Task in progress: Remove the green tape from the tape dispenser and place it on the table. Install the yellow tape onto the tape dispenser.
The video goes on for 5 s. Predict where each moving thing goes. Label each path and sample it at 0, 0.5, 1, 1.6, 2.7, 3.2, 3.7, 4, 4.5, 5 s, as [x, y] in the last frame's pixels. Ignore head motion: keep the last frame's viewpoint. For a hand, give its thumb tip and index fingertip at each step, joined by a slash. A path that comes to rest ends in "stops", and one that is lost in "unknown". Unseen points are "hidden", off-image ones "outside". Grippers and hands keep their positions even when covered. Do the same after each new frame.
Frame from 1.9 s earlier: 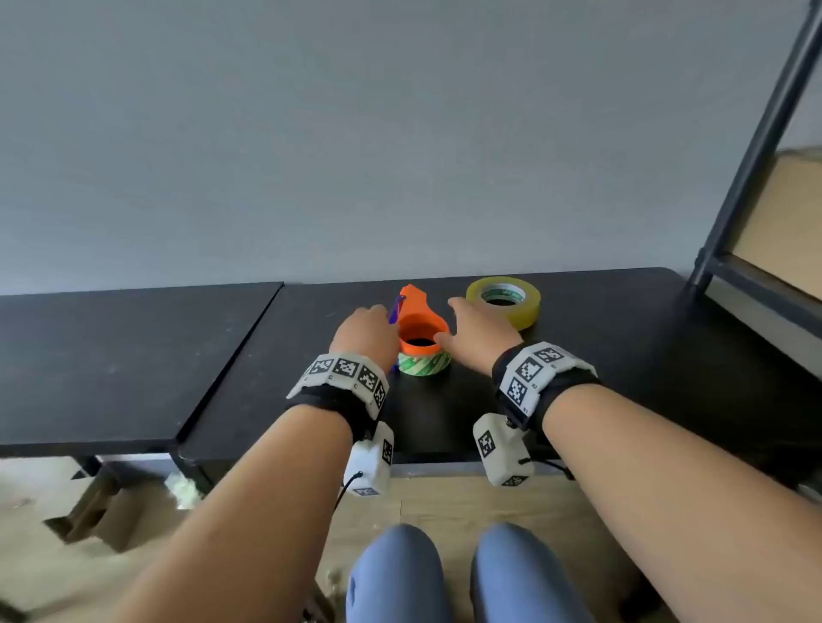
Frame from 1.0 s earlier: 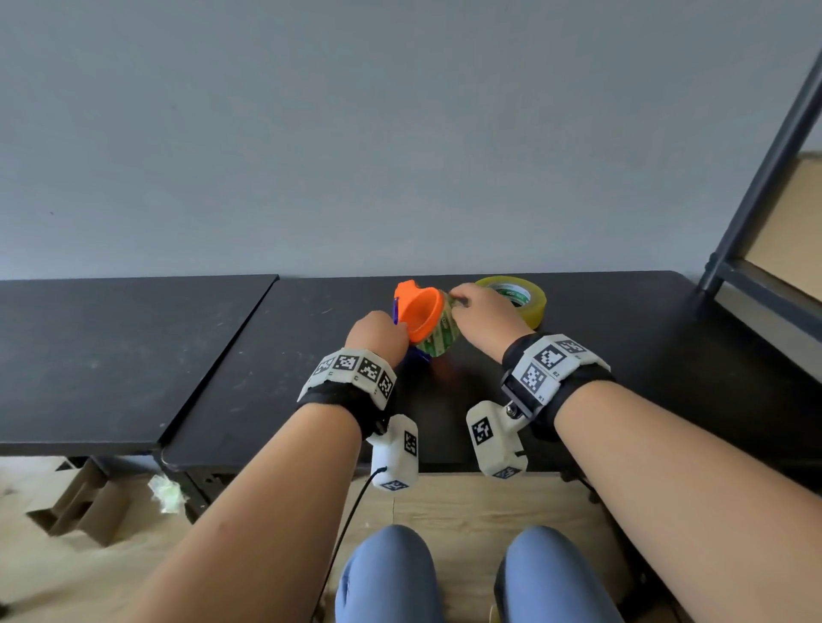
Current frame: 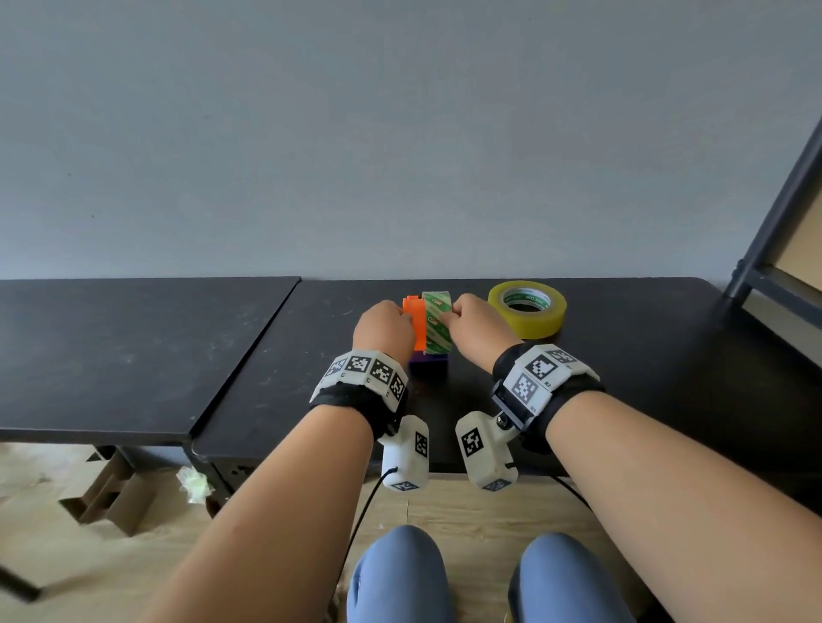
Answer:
orange and purple tape dispenser: [417, 328] [430, 326] [419, 332] [417, 330] hidden [430, 329] [430, 333] [431, 330] [440, 330] [448, 325]
green patterned tape roll: [437, 322] [459, 323] [485, 320] [545, 310] [611, 352] stops
left hand: [402, 313]/[402, 324] [405, 311]/[403, 322] [397, 317]/[392, 332] [476, 319]/[470, 295] [419, 317]/[410, 307] [422, 307]/[404, 308] [416, 330]/[402, 322] [435, 340]/[418, 322] [427, 345]/[411, 315] [429, 336]/[420, 317]
right hand: [444, 311]/[450, 318] [467, 321]/[469, 326] [497, 307]/[497, 321] [571, 315]/[562, 311] [508, 331]/[498, 331] [467, 336]/[470, 324] [452, 337]/[446, 317] [452, 333]/[449, 321] [492, 324]/[478, 309] [493, 330]/[477, 304]

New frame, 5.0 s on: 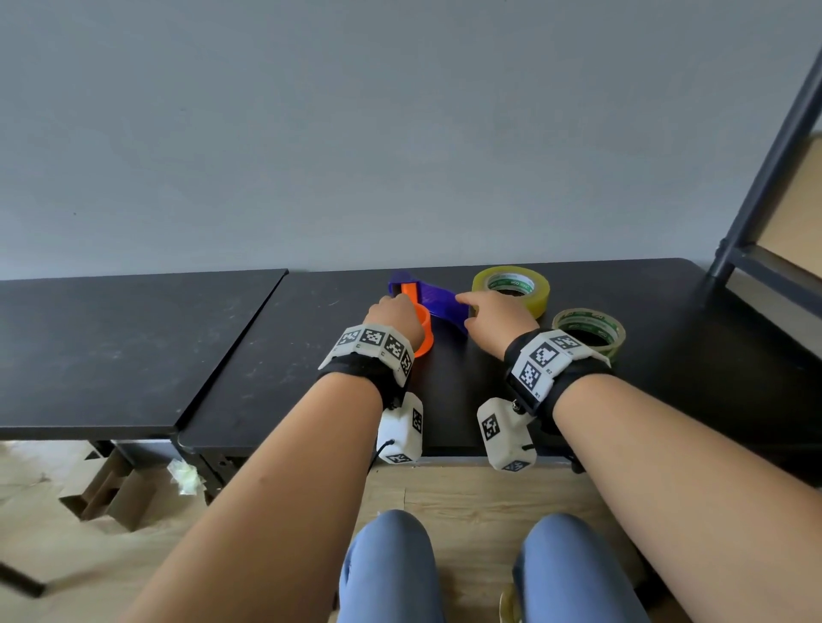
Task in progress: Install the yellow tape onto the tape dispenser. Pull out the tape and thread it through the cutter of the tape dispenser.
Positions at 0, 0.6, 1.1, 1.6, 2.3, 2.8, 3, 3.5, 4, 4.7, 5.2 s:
orange and purple tape dispenser: [424, 311] [446, 300] [401, 319] [401, 319] [401, 319] [401, 319] [401, 319] [401, 319] [399, 306] [421, 287] [462, 312]
yellow tape roll: [511, 290] [509, 289] [504, 274] [460, 256] [414, 299] [408, 307] [406, 309] [405, 330] [400, 329] [417, 305] [460, 297]
left hand: [411, 323]/[403, 305] [429, 298]/[424, 279] [439, 279]/[433, 265] [433, 256]/[422, 277] [378, 256]/[366, 261] [380, 292]/[365, 281] [373, 295]/[365, 280] [373, 323]/[378, 307] [351, 321]/[356, 308] [392, 298]/[400, 314] [453, 276]/[448, 270]
right hand: [474, 315]/[459, 290] [503, 310]/[509, 301] [508, 290]/[501, 281] [441, 277]/[447, 293] [442, 292]/[448, 303] [429, 298]/[440, 305] [428, 295]/[442, 306] [421, 311]/[444, 320] [394, 331]/[400, 314] [417, 307]/[420, 293] [469, 292]/[464, 296]

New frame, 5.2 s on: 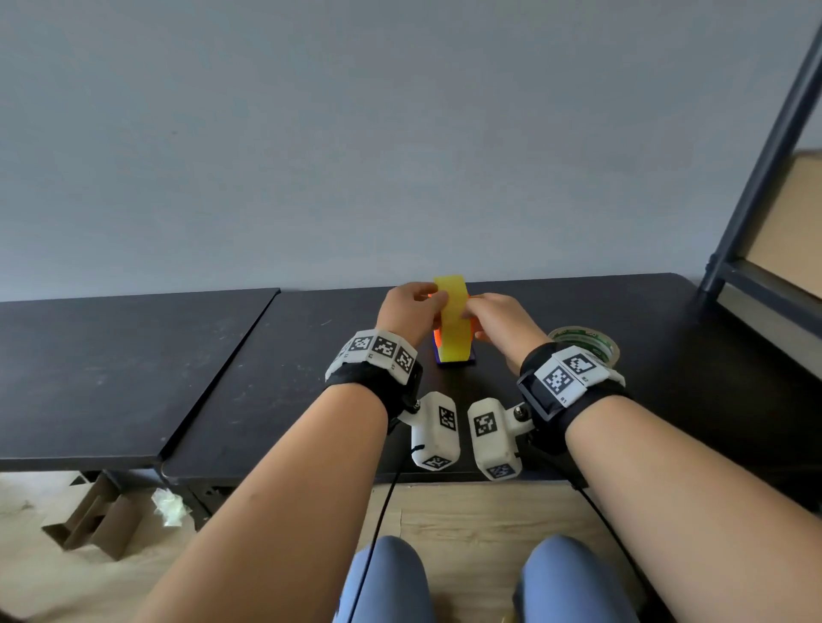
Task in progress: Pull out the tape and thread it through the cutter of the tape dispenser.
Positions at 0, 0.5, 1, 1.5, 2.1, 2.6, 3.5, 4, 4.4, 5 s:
left hand: [445, 296]/[439, 289] [447, 298]/[435, 281] [455, 315]/[437, 283] [454, 295]/[459, 299] [461, 310]/[467, 301] [449, 283]/[451, 307] [460, 295]/[461, 297] [454, 314]/[462, 296] [448, 287]/[458, 301] [453, 306]/[456, 301]

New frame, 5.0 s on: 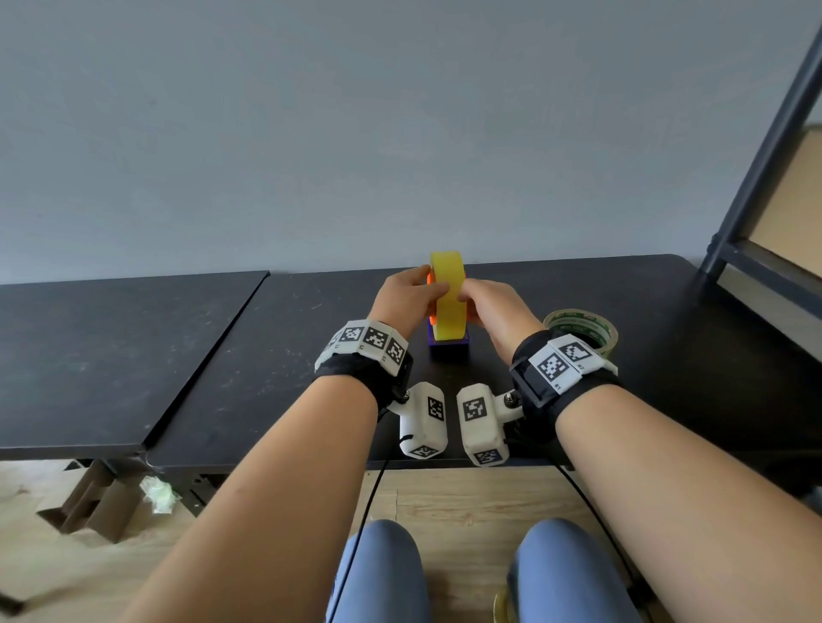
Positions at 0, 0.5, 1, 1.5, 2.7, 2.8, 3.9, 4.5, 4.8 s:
left hand: [447, 288]/[450, 283] [444, 270]/[448, 294] [451, 285]/[442, 276] [443, 281]/[450, 273] [442, 299]/[436, 275] [445, 296]/[441, 276] [436, 289]/[447, 279] [436, 283]/[435, 271] [439, 285]/[433, 273]
right hand: [458, 298]/[450, 303] [459, 307]/[446, 306] [461, 304]/[452, 305] [459, 311]/[443, 301] [456, 292]/[452, 300] [457, 295]/[452, 300] [453, 300]/[443, 296] [453, 291]/[443, 294] [469, 273]/[452, 297]

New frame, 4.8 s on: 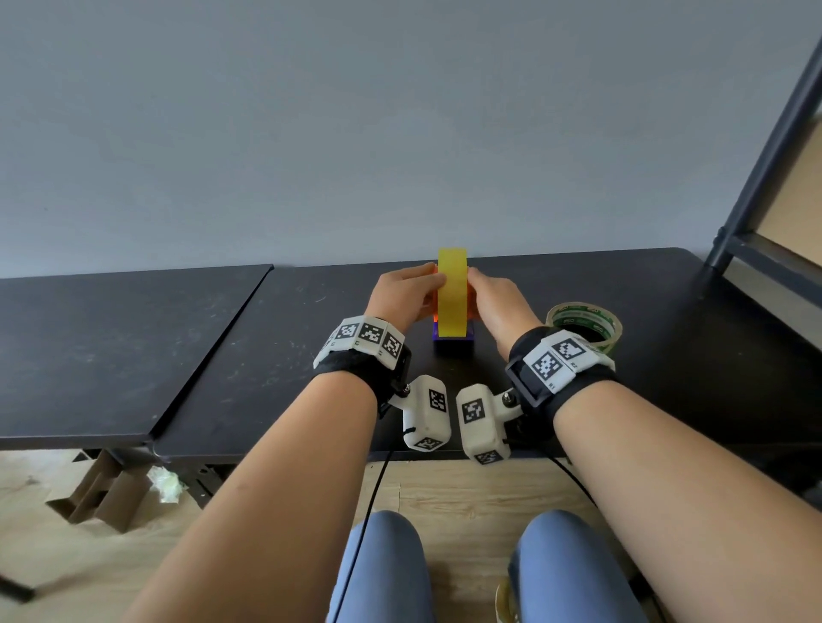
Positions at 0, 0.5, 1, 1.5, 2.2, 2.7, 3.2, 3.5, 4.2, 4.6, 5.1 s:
orange and purple tape dispenser: [452, 316] [455, 315] [455, 315] [455, 315] [451, 315] [448, 313] [447, 311] [448, 308] [447, 311] [444, 310] [459, 269]
left hand: [443, 278]/[437, 266] [445, 281]/[453, 285] [448, 280]/[461, 281] [445, 280]/[446, 276] [451, 317]/[459, 294] [451, 313]/[455, 294] [454, 321]/[450, 298] [426, 329]/[447, 307] [434, 284]/[443, 293] [436, 278]/[441, 290] [448, 296]/[450, 297]
right hand: [473, 265]/[455, 289] [468, 286]/[453, 275] [465, 285]/[458, 287] [463, 278]/[458, 278] [464, 283]/[459, 289] [473, 270]/[467, 274] [470, 246]/[470, 259] [477, 247]/[476, 258] [473, 274]/[466, 282] [462, 274]/[459, 274] [474, 250]/[483, 280]

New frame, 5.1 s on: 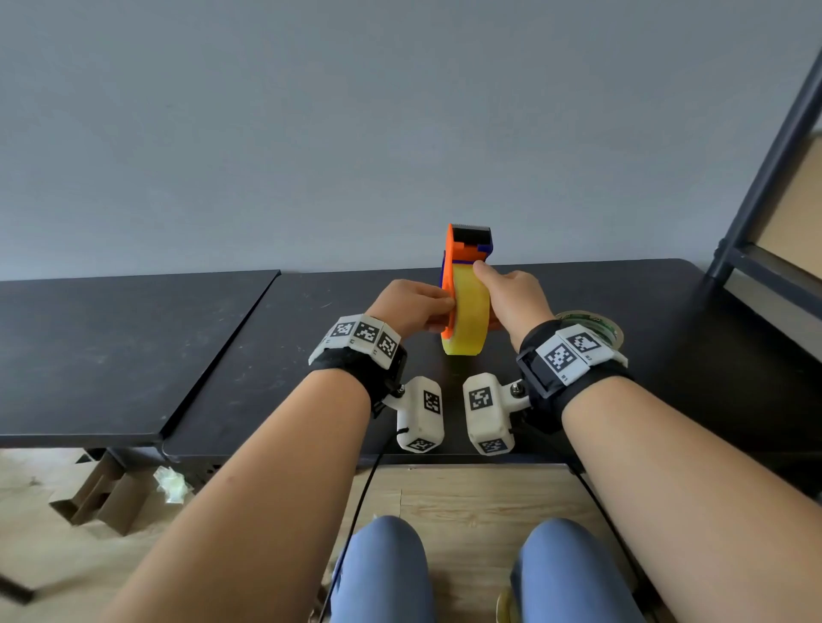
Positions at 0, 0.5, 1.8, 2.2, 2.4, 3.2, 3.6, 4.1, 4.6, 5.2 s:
yellow tape roll: [466, 308] [460, 313] [452, 309] [448, 309] [451, 301] [454, 295] [458, 302] [460, 303] [454, 305] [448, 311]
left hand: [452, 303]/[454, 304] [448, 283]/[447, 303] [465, 295]/[457, 301] [454, 298]/[461, 293] [473, 322]/[443, 281] [458, 304]/[436, 283] [450, 317]/[436, 290] [452, 322]/[437, 295] [467, 303]/[440, 274] [458, 308]/[442, 273]
right hand: [478, 258]/[486, 287] [463, 261]/[481, 297] [476, 271]/[470, 276] [481, 262]/[478, 275] [475, 264]/[472, 280] [514, 250]/[506, 256] [519, 270]/[518, 281] [520, 256]/[507, 258] [529, 247]/[519, 247] [536, 247]/[523, 254]

